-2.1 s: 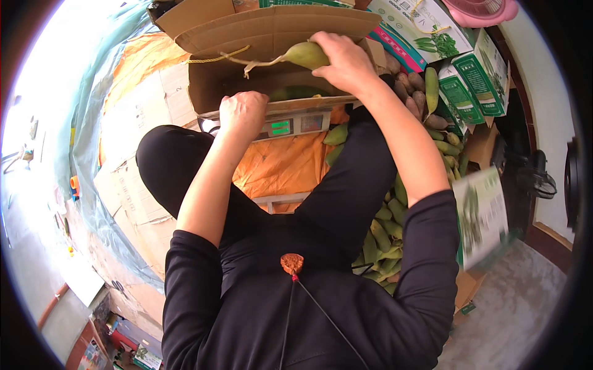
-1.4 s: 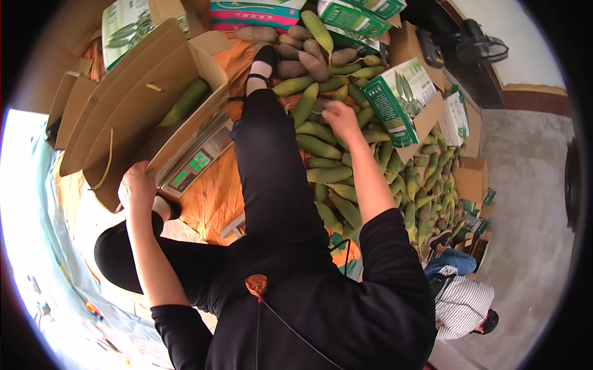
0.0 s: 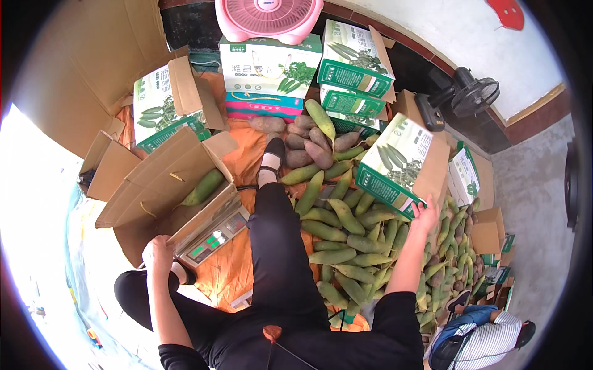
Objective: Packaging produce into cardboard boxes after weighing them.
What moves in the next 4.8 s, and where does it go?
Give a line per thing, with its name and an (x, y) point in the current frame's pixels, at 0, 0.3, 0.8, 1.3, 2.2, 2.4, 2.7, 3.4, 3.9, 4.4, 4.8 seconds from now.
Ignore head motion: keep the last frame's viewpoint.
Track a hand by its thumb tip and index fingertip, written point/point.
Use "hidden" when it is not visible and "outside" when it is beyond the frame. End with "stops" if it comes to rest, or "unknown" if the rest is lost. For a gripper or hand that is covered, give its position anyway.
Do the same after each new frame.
green and white printed radish box: (403, 166) (419, 119) (356, 40) (94, 98) (159, 109) stops
green radish: (332, 255) (332, 255) (332, 255) (332, 255) (332, 255) (332, 255) (332, 255) (335, 257) (326, 224) (193, 161) (167, 216)
right hand: (430, 195)/(432, 198) (458, 172)/(455, 173) (476, 164)/(474, 140) (153, 72)/(153, 73) (212, 95)/(214, 91) (284, 132)/(283, 129) (338, 216)/(338, 215) (321, 256)/(319, 252) (331, 240)/(335, 225) (218, 172)/(219, 130) (176, 208)/(174, 204)

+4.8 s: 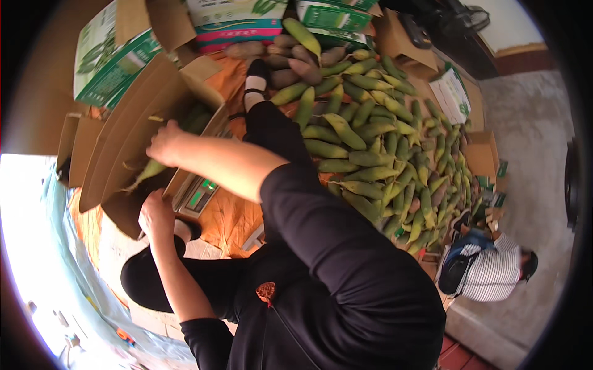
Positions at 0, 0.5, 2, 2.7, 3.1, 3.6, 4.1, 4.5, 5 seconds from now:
green radish: (153, 168) hidden (175, 152) (175, 152) hidden hidden hidden hidden hidden
green radish: hidden hidden (372, 176) (167, 137) (187, 138) stops
long green radish: hidden hidden hidden hidden hidden (366, 178) (366, 178) (360, 183) (363, 135)
right hand: (161, 157)/(159, 155) (287, 87)/(288, 72) (373, 169)/(373, 163) (162, 120)/(160, 116) (185, 136)/(182, 125) (389, 151)/(392, 150) (382, 181)/(392, 174) (372, 191)/(379, 185) (383, 149)/(391, 135)

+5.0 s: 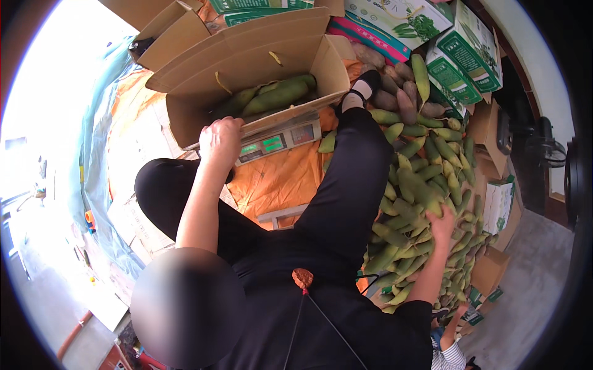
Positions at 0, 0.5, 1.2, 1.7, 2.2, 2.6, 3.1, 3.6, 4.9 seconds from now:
long green radish: (422, 191) (302, 73) hidden hidden (260, 114) stops
long green radish: (391, 235) (391, 235) (391, 235) (391, 235) (390, 233) (407, 204) (377, 69) (247, 95) (247, 95)
left hand: (239, 133)/(240, 126) (235, 129)/(236, 123) (234, 129)/(231, 120) (240, 130)/(239, 120) (238, 132)/(234, 126) (234, 142)/(232, 132) (233, 150)/(233, 132) (231, 146)/(228, 126) (227, 149)/(219, 116)
right hand: (429, 213)/(441, 206) (339, 88)/(348, 61) (405, 166)/(409, 157) (398, 249)/(410, 244) (397, 241)/(408, 233) (423, 212)/(432, 200) (429, 93)/(441, 69) (333, 80)/(340, 61) (356, 240)/(363, 227)

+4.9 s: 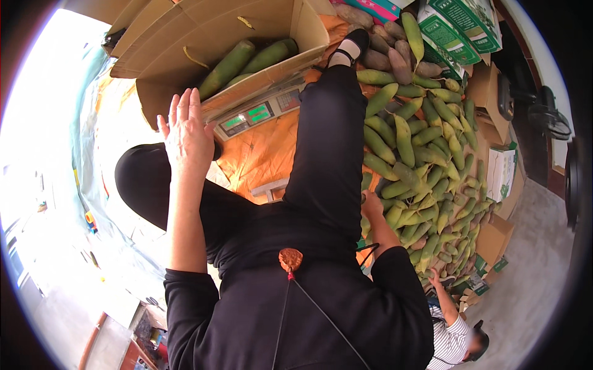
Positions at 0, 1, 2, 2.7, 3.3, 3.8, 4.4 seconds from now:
large pale green radish: (367, 203) (392, 11) (258, 70) stops
left hand: (205, 124)/(192, 90) (213, 127)/(198, 94) (202, 123)/(183, 90) (204, 126)/(187, 94) (200, 125)/(186, 92) (160, 121)/(147, 96) (163, 111)/(147, 85)
right hand: (357, 208)/(363, 194) (458, 45)/(482, 30) (382, 162)/(386, 157) (370, 167)/(376, 162) (373, 172)/(379, 168) (374, 131)/(382, 129) (347, 139)/(361, 134)

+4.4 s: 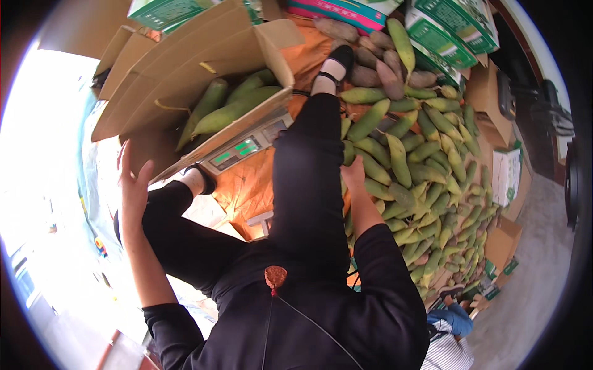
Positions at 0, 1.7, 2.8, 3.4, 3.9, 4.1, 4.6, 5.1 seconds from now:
cardboard produce box with yellow handles: (195, 92) (195, 92) (120, 145) (175, 280) (189, 293) (168, 299) (168, 299) hidden
large pale green radish: (236, 111) (236, 111) (151, 153) (193, 266) (205, 280) hidden hidden hidden
green radish: (347, 155) (205, 105) (133, 146) (179, 274) (191, 290) hidden hidden hidden
left hand: (147, 165)/(129, 141) (135, 155)/(127, 152) (114, 195)/(115, 193) (178, 308)/(179, 309) (191, 313)/(192, 317) (176, 260)/(173, 256) (197, 212)/(191, 209) (215, 263)/(211, 258)
right hand: (339, 163)/(354, 156) (303, 42)/(323, 43) (157, 67)/(171, 54) (174, 244)/(177, 236) (118, 225)/(122, 221) (118, 179)/(122, 176) (379, 77)/(376, 73) (389, 104)/(388, 105)

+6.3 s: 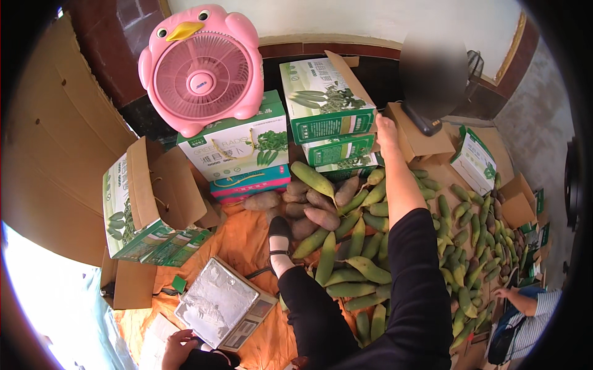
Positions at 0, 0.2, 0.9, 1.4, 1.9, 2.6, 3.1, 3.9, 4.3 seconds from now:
green and white printed radish box: (326, 97) (325, 98) (345, 131) (366, 199) (122, 284) (189, 319) (190, 311) stops
left hand: (196, 344)/(191, 333) (194, 345)/(189, 334) (191, 346)/(184, 335) (186, 349)/(179, 339) outside/(174, 360) (200, 362)/(186, 349) (199, 354)/(195, 351) (202, 356)/(200, 354) (202, 355)/(201, 352)
right hand: (375, 115)/(376, 118) (376, 103)/(376, 108) (378, 148)/(374, 146) (404, 218)/(400, 205) (254, 359)/(258, 352) (238, 315)/(234, 314) (261, 271)/(255, 261) (309, 272)/(297, 263) (322, 280)/(316, 269)

